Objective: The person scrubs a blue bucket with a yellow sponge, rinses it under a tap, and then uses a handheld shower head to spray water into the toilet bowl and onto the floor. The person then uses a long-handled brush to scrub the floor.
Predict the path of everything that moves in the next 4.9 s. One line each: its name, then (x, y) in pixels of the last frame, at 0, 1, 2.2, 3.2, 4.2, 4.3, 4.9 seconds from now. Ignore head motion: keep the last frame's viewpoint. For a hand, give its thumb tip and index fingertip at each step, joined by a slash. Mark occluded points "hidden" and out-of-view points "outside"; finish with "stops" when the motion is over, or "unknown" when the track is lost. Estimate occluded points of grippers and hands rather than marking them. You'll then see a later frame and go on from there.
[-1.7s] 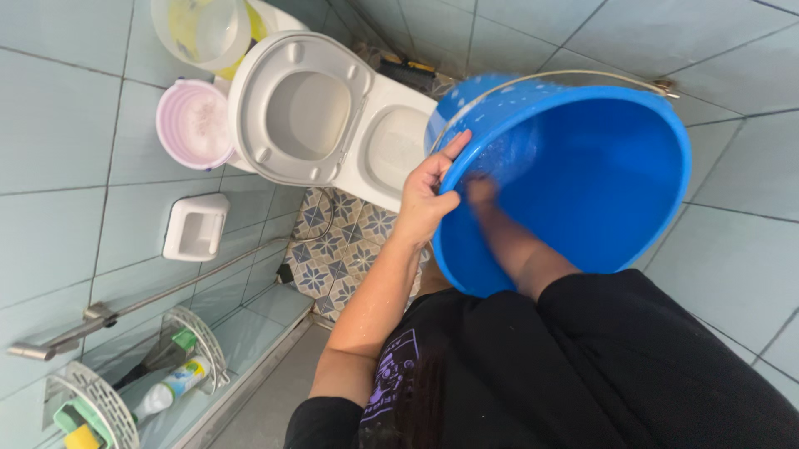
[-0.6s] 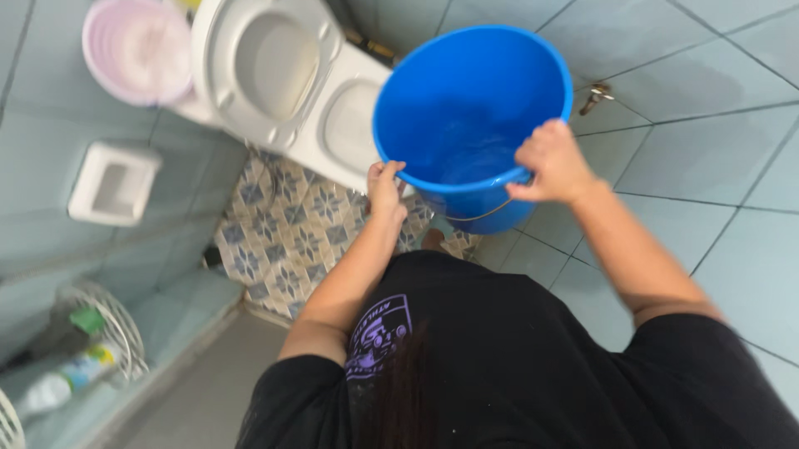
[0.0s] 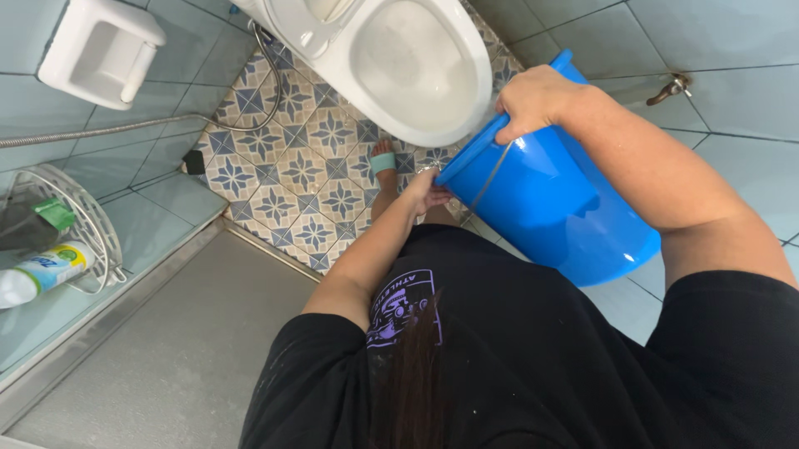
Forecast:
blue plastic bucket: (556, 181) (555, 163) (578, 143) (588, 122) (588, 122) (588, 122) (577, 137)
left hand: (440, 172)/(449, 180) (476, 182)/(476, 185) (528, 132)/(524, 116) (652, 119)/(659, 125) (628, 121)/(634, 129) (626, 121)/(634, 129) (545, 179)/(541, 173)
right hand: (501, 143)/(502, 110) (564, 235)/(578, 219) (655, 130)/(653, 129) (740, 125)/(731, 121) (675, 128)/(669, 117) (677, 125)/(671, 114) (603, 179)/(612, 177)

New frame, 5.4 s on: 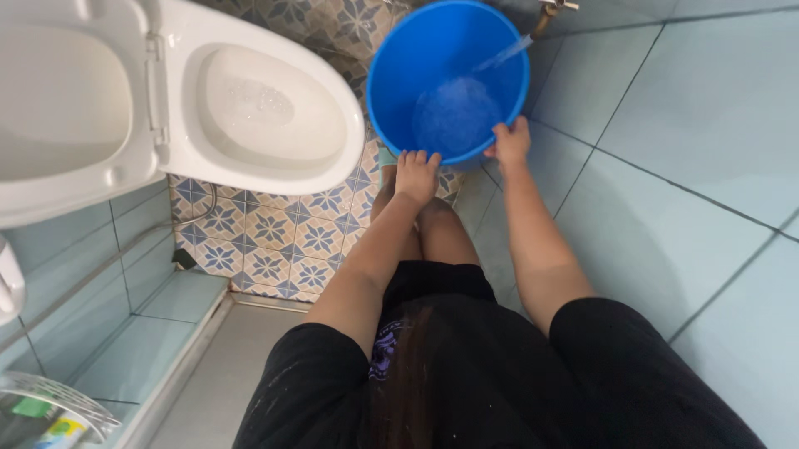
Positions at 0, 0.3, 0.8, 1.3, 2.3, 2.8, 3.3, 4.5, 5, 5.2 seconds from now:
blue plastic bucket: (448, 85) (450, 121) (370, 211) (385, 236) (377, 153) (442, 101) (453, 87) hidden hidden hidden
left hand: (436, 174)/(438, 156) (443, 193)/(436, 180) (364, 212)/(356, 211) (309, 225)/(319, 225) (418, 223)/(405, 219) (399, 237)/(392, 214) (368, 247)/(357, 226) (232, 257)/(228, 250) (189, 299)/(186, 292) (182, 297)/(178, 290)
right hand: (497, 127)/(503, 122) (506, 151)/(522, 145) (378, 179)/(388, 140) (312, 175)/(327, 136) (457, 141)/(475, 126) (486, 153)/(505, 129) (482, 135)/(490, 134) (128, 237)/(114, 231) outside outside

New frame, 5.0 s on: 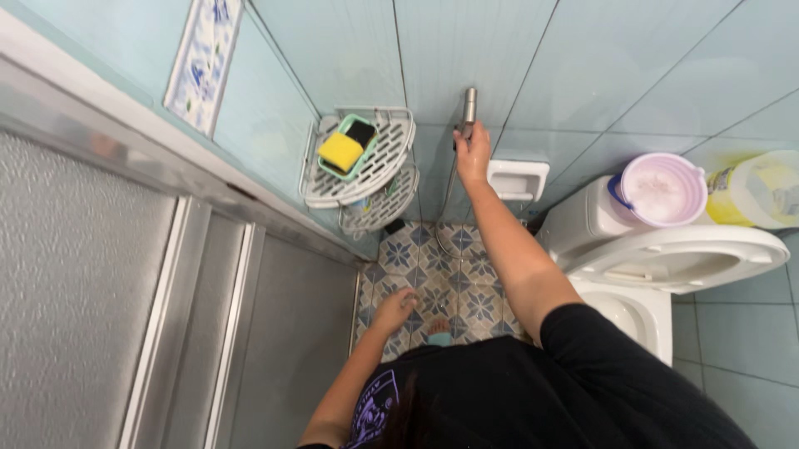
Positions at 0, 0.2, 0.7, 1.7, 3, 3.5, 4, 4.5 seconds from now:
metal handheld shower sprayer with hose: (469, 115) (480, 88) (553, 345) (631, 416) (635, 401) (553, 394) (632, 397) (571, 373)
left hand: (416, 302)/(415, 292) (421, 300)/(420, 289) (444, 310)/(445, 298) (491, 364)/(494, 352) (487, 365)/(489, 353) stops
right hand: (455, 127)/(466, 115) (461, 119)/(467, 114) (556, 342)/(544, 350) (629, 423)/(609, 417) (631, 407)/(614, 406) (556, 404)/(548, 411) (626, 403)/(609, 400) (569, 385)/(560, 386)

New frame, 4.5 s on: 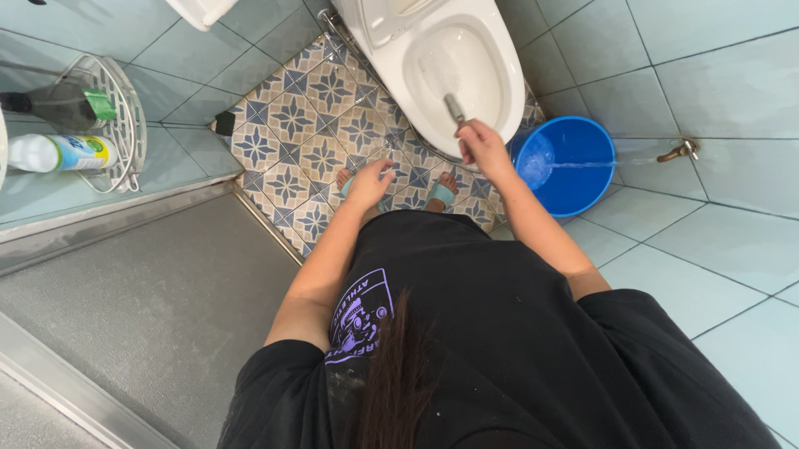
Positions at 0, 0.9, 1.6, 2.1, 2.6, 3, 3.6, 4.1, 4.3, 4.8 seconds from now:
metal handheld shower sprayer with hose: (459, 120) (531, 170) (472, 100) (429, 129) (446, 180) (532, 169) (486, 115) (459, 132) (447, 140) (473, 161)
left hand: (392, 174)/(391, 163) (398, 172)/(398, 160) (388, 171)/(387, 160) (390, 170)/(389, 160) (426, 107)/(443, 105) (473, 146)/(479, 145) (478, 131)/(483, 118) (446, 141)/(453, 131) (455, 158)/(446, 155) (473, 174)/(465, 176)
right hand: (462, 131)/(458, 139) (531, 177)/(523, 185) (474, 110)/(470, 118) (434, 138)/(434, 143) (451, 185)/(457, 190) (529, 176)/(522, 184) (482, 133)/(477, 130) (470, 133)/(455, 129) (473, 104)/(461, 105) (485, 82)/(483, 105)

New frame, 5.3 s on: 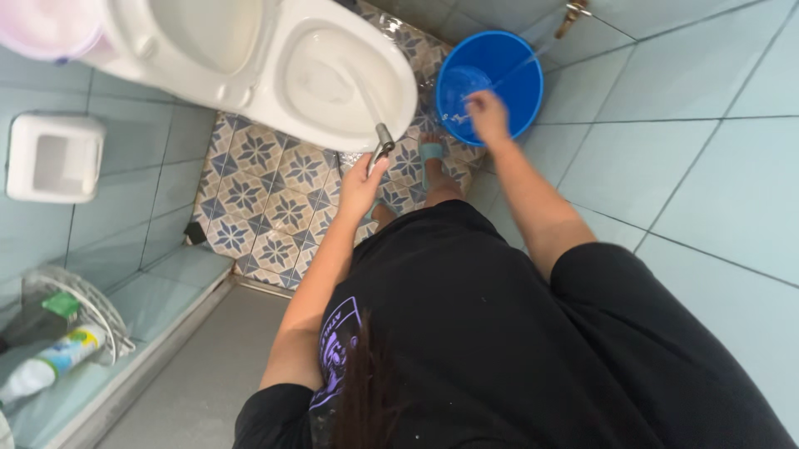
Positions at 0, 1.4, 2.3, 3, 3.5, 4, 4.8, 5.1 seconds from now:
metal handheld shower sprayer with hose: (381, 146) (404, 153) (407, 184) (323, 196) (313, 147) (360, 126) (391, 206) (420, 198)
brass tap with T-handle: (574, 11) (563, 54) (540, 95) stops
left hand: (386, 164)/(381, 162) (412, 161)/(403, 167) (412, 193)/(407, 195) (336, 207)/(334, 203) (330, 162)/(325, 159) (372, 141)/(369, 138) (341, 181)/(355, 171) (343, 187)/(352, 176)
right hand: (467, 102)/(468, 95) (550, 69)/(563, 80) (378, 89)/(378, 100) (395, 149)/(396, 155) (398, 146)/(397, 150) (393, 119)/(375, 130) (390, 212)/(396, 215) (420, 202)/(431, 204)

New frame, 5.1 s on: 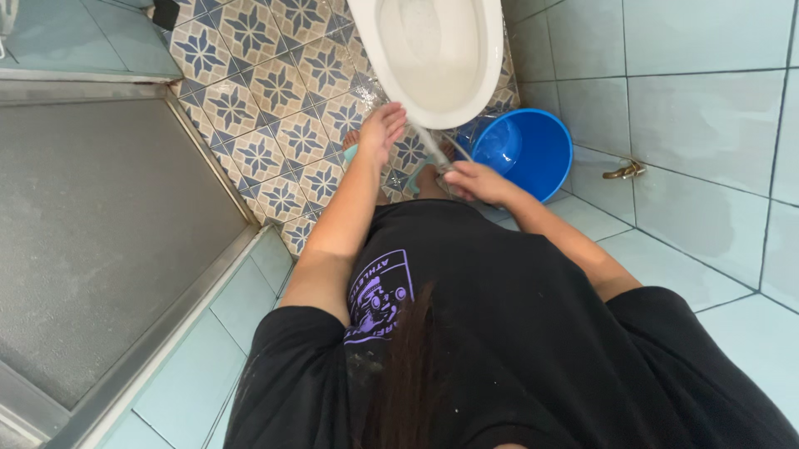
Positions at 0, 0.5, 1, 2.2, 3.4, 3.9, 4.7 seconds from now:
metal handheld shower sprayer with hose: (449, 172) (491, 141) (429, 113) (337, 141) (324, 109) (334, 111) (328, 91)
left hand: (384, 107)/(398, 105) (363, 130)/(370, 129) (359, 133)/(367, 131) (331, 143)/(339, 138) (314, 101)/(337, 106) (329, 105)/(349, 120) (323, 83)/(342, 102)
right hand: (447, 174)/(452, 184) (487, 142)/(486, 150) (429, 125)/(432, 131) (342, 150)/(345, 149) (318, 97)/(312, 105) (495, 15)/(484, 15) outside

